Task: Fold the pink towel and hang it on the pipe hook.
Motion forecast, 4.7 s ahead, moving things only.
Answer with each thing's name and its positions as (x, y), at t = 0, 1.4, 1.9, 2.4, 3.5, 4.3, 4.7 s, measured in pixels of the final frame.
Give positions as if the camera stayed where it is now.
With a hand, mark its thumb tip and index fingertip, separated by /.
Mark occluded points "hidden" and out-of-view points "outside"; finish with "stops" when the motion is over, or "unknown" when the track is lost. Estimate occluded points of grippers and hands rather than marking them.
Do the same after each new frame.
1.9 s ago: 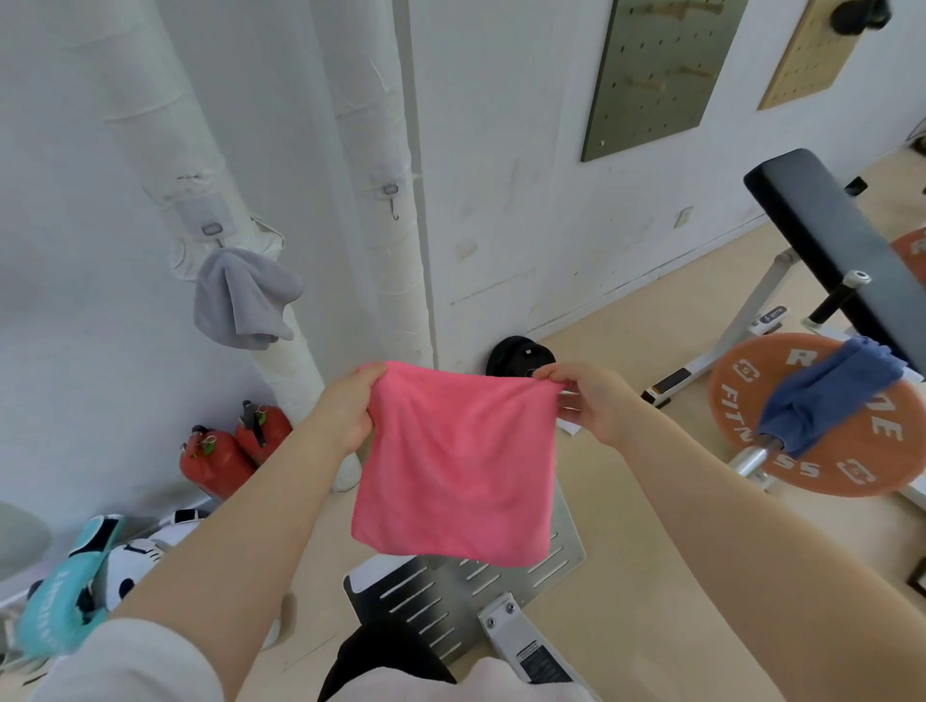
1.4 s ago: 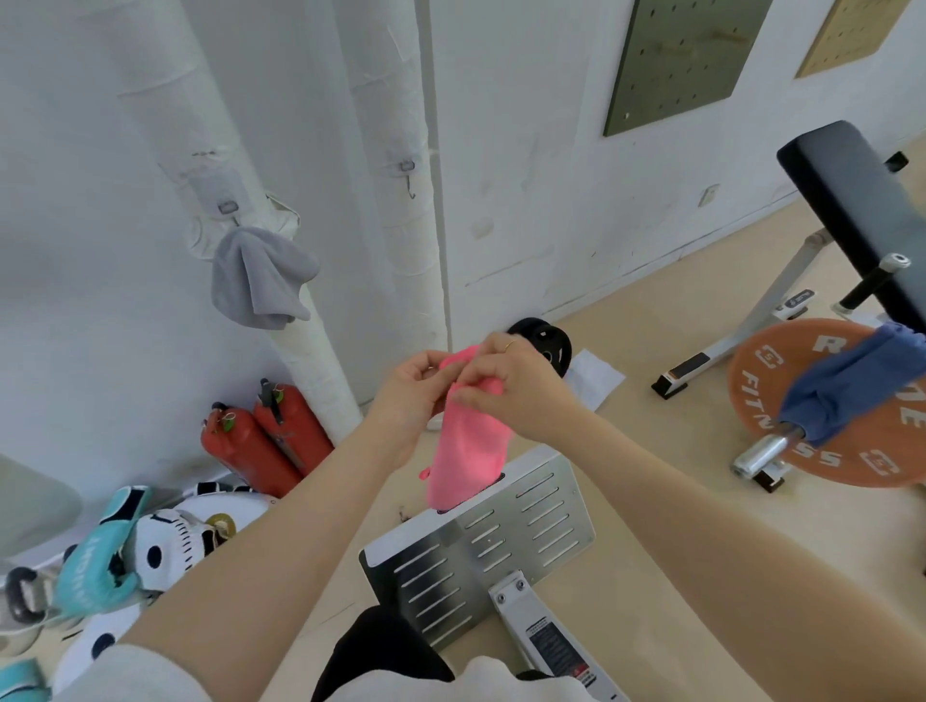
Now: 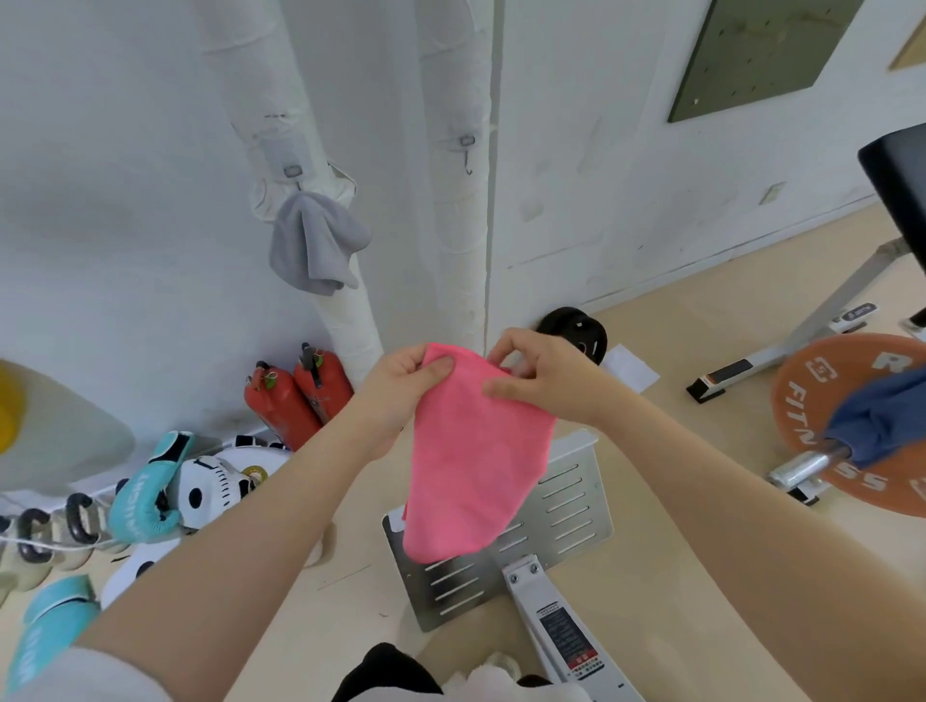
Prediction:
pink towel: (472, 452) (347, 438) (319, 437) (284, 421) (281, 389) (308, 378) (351, 412)
left hand: (454, 361)/(472, 360) (317, 327)/(345, 329) (208, 338)/(298, 387) (255, 386)/(276, 380) (239, 326)/(258, 333) (266, 387)/(285, 336) (326, 390)/(355, 317)
right hand: (476, 387)/(493, 375) (388, 352)/(381, 378) (349, 335)/(309, 365) (354, 353)/(311, 372) (339, 344)/(339, 328) (349, 416)/(379, 322) (342, 328)/(339, 321)

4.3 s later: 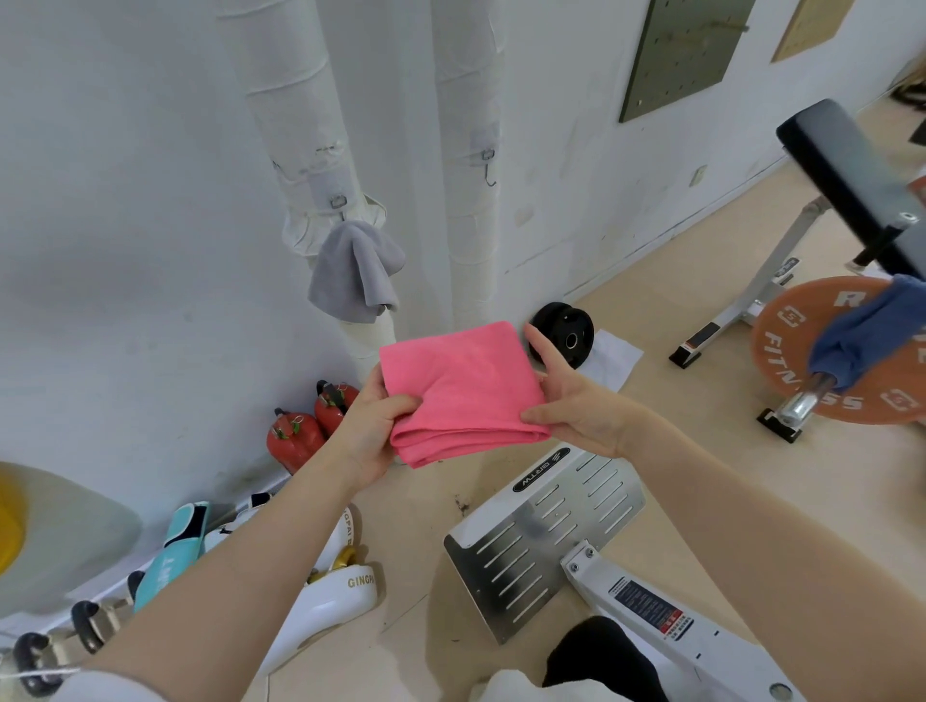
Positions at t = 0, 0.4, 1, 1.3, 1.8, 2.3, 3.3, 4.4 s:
pink towel: (463, 391) (520, 415) (553, 334) (569, 326) (616, 302) (539, 246) (500, 245) (495, 225)
left hand: (429, 407)/(421, 356) (493, 397)/(498, 324) (521, 328)/(534, 261) (559, 323)/(544, 244) (570, 260)/(567, 244) (522, 213)/(511, 226) (482, 230)/(469, 233) (562, 308)/(570, 311)
right hand: (520, 418)/(519, 326) (494, 336)/(479, 332) (596, 298)/(592, 322) (589, 293)/(587, 295) (581, 257)/(576, 242) (531, 208)/(524, 208) (500, 219)/(500, 221) (627, 287)/(620, 290)

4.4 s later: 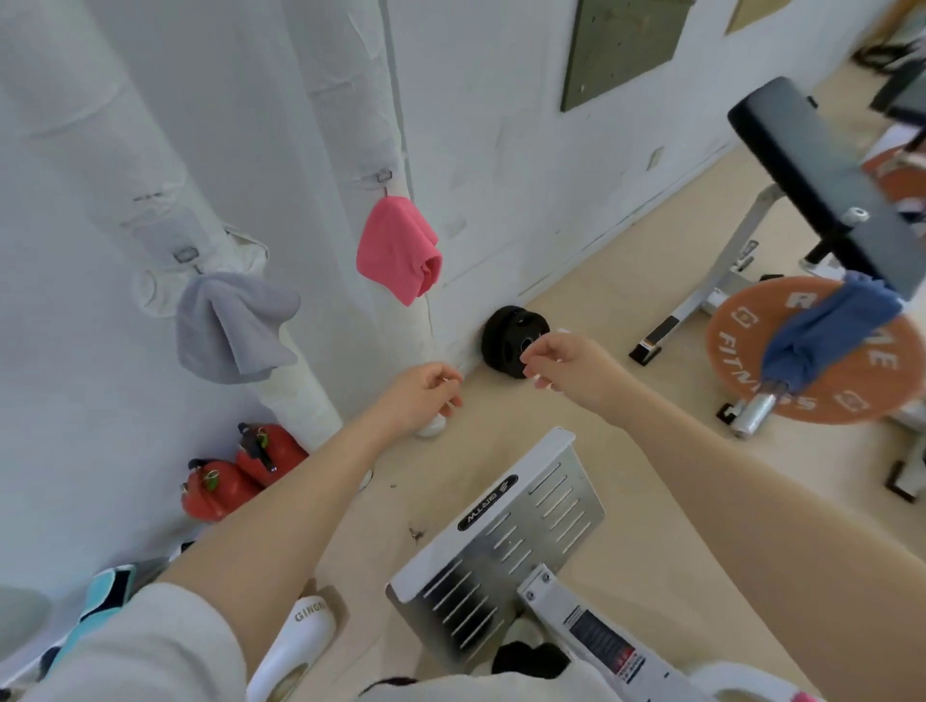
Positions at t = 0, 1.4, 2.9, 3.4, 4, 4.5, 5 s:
left hand: (456, 381)/(465, 385) outside outside outside outside outside (457, 639)/(450, 644)
right hand: (530, 359)/(521, 362) outside outside outside outside outside (445, 620)/(417, 635)

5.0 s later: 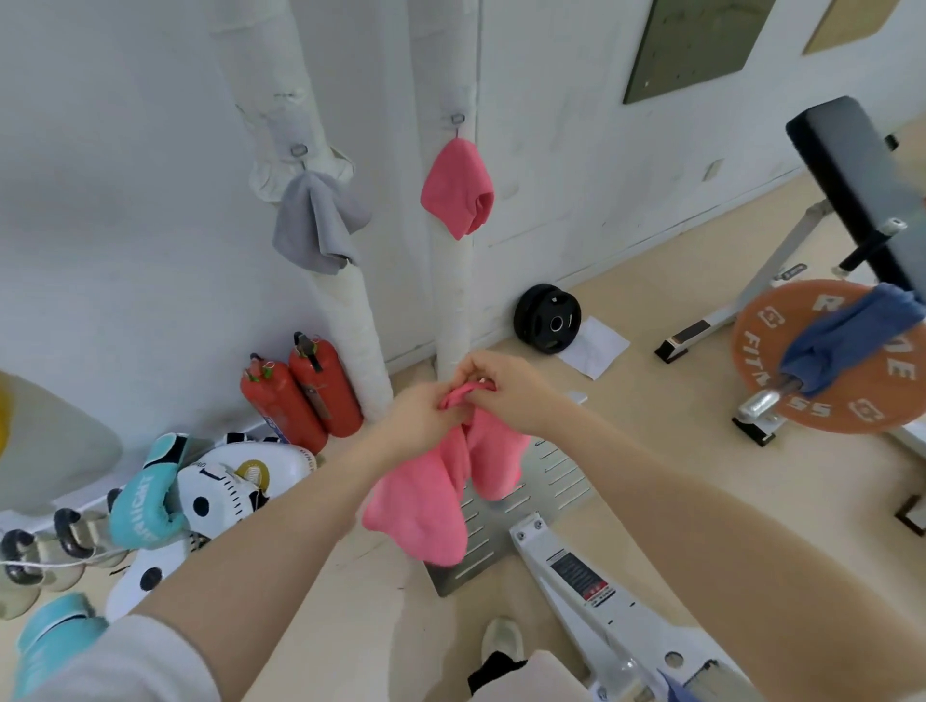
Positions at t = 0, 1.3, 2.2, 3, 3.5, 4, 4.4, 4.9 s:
pink towel: (441, 481) (519, 369) (400, 413) (316, 472) (252, 511) (236, 464) (327, 489) (376, 411)
left hand: (477, 405)/(471, 415) (494, 350)/(496, 340) (378, 360)/(399, 364) (288, 384)/(322, 420) (236, 432)/(249, 440) (185, 426)/(185, 439) (316, 453)/(313, 433) (321, 386)/(325, 406)
right hand: (470, 393)/(451, 391) (521, 328)/(523, 334) (398, 365)/(399, 367) (279, 428)/(294, 414) (259, 481)/(280, 480) (343, 435)/(368, 446) (381, 375)/(386, 396) (459, 355)/(477, 363)

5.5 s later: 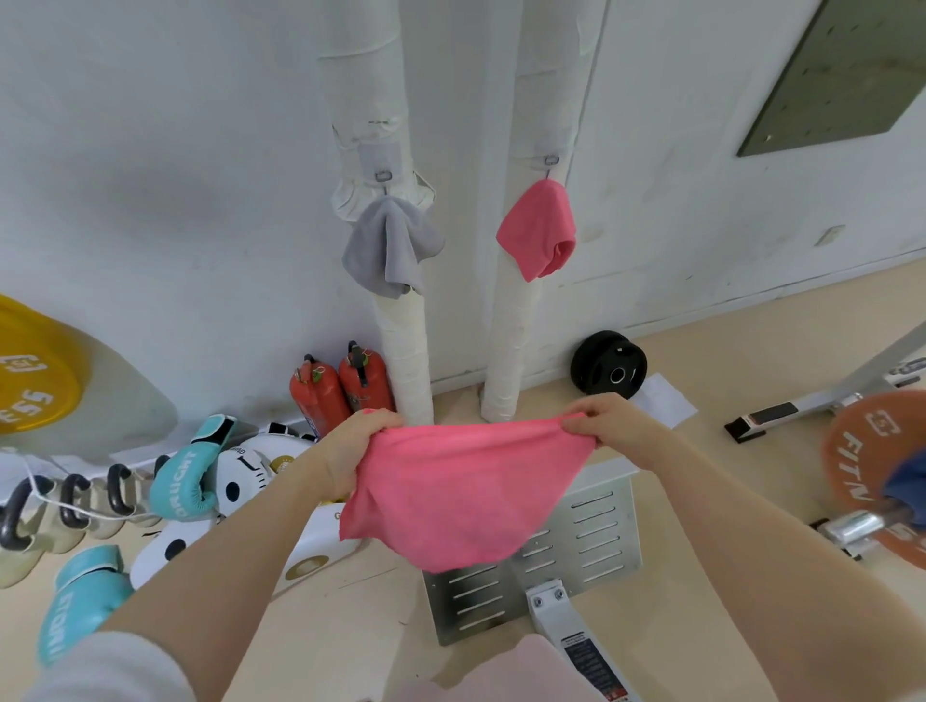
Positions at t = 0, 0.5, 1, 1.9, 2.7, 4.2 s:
pink towel: (460, 489) (477, 449) (445, 450) (404, 491) (340, 559) (397, 486)
left hand: (410, 420)/(406, 429) (390, 405)/(403, 410) (355, 404)/(358, 413) (388, 407)/(393, 414) (314, 447)/(337, 457) (351, 391)/(376, 419)
right hand: (565, 427)/(563, 429) (589, 401)/(573, 393) (574, 414)/(567, 414) (403, 428)/(389, 413) (309, 453)/(342, 455) (436, 453)/(482, 442)

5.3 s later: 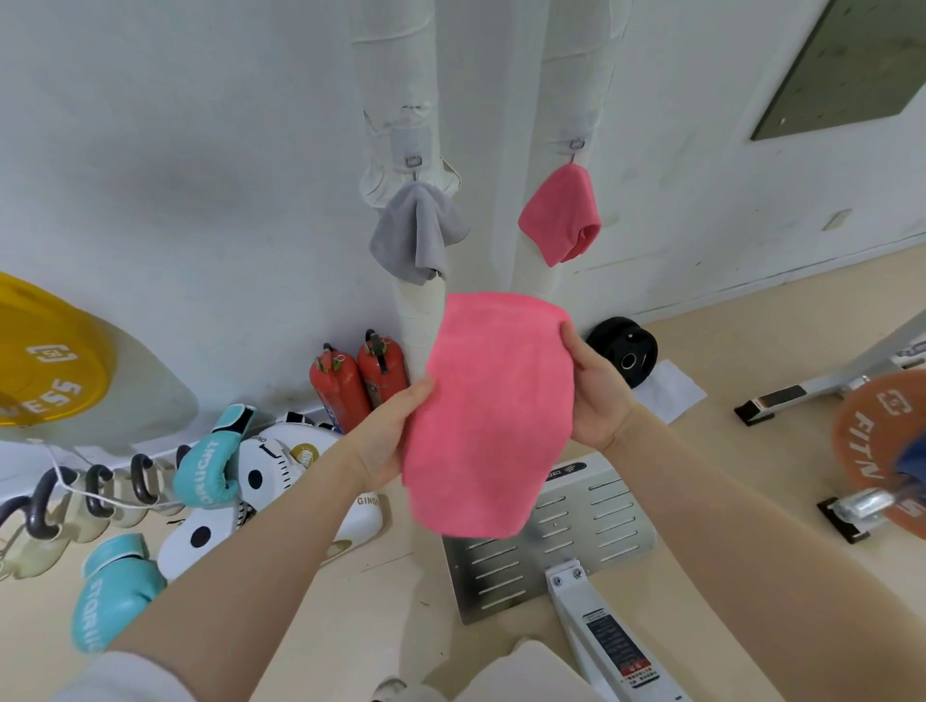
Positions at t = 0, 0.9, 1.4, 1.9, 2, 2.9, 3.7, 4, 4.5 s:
pink towel: (489, 414) (483, 421) (512, 382) (555, 382) (561, 379) (604, 389) (555, 211) (453, 50) outside
left hand: (444, 374)/(465, 388) (441, 362)/(458, 367) (459, 330)/(455, 325) (535, 365)/(526, 345) (549, 384)/(535, 350) (592, 358)/(574, 363) (515, 143)/(537, 111) outside outside
right hand: (555, 323)/(513, 333) (521, 365)/(511, 374) (553, 330)/(545, 336) (580, 352)/(561, 355) (581, 373)/(563, 350) (598, 339)/(597, 331) (530, 141)/(516, 120) outside outside

